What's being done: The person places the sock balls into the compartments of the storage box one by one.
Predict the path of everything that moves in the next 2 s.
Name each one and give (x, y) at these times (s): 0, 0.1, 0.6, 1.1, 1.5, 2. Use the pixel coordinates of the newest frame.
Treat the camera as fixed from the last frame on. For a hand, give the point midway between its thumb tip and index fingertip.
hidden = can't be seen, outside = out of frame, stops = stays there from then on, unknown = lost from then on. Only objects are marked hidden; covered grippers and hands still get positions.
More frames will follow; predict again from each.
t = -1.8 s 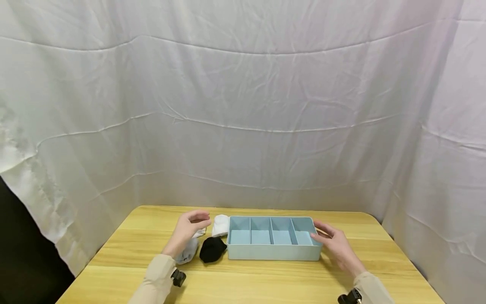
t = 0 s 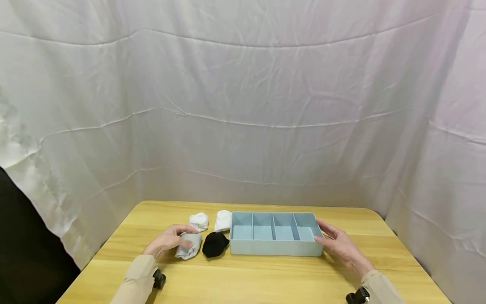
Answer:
gray sock ball: (189, 246) (190, 245) (190, 245) (189, 240) (191, 232) (197, 219)
left hand: (197, 239) (196, 240) (195, 240) (195, 234) (196, 225) (200, 212)

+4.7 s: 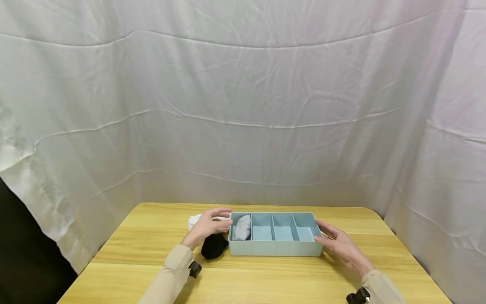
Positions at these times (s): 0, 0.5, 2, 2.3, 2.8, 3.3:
black sock ball: (214, 246) (214, 246) (214, 246) (214, 246) (214, 246) (214, 232)
left hand: (234, 216) (226, 222) (221, 240) (221, 243) (219, 241) (219, 226)

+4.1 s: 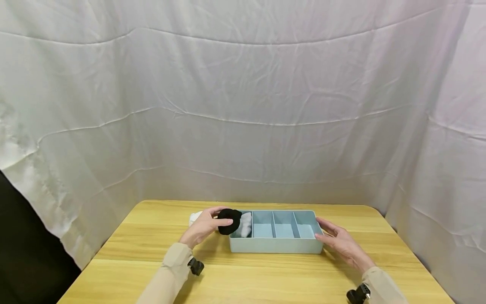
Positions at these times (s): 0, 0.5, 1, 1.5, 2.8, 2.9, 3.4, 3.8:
black sock ball: (229, 221) (235, 215) (244, 214) (253, 214) (262, 229) stops
left hand: (233, 215) (239, 208) (248, 212) (257, 213) (259, 215) (258, 214) (247, 212) (234, 211)

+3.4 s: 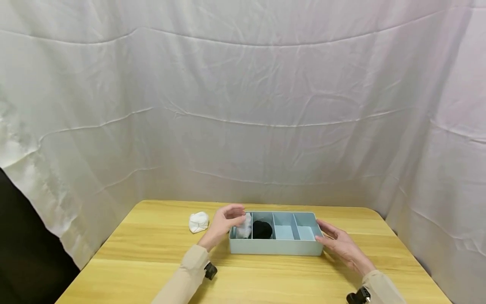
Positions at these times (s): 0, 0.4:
left hand: (247, 213) (234, 212)

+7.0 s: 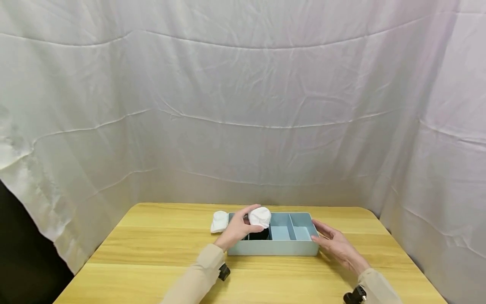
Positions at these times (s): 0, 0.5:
round white sock ball: (260, 218) (270, 221)
left hand: (263, 217) (273, 220)

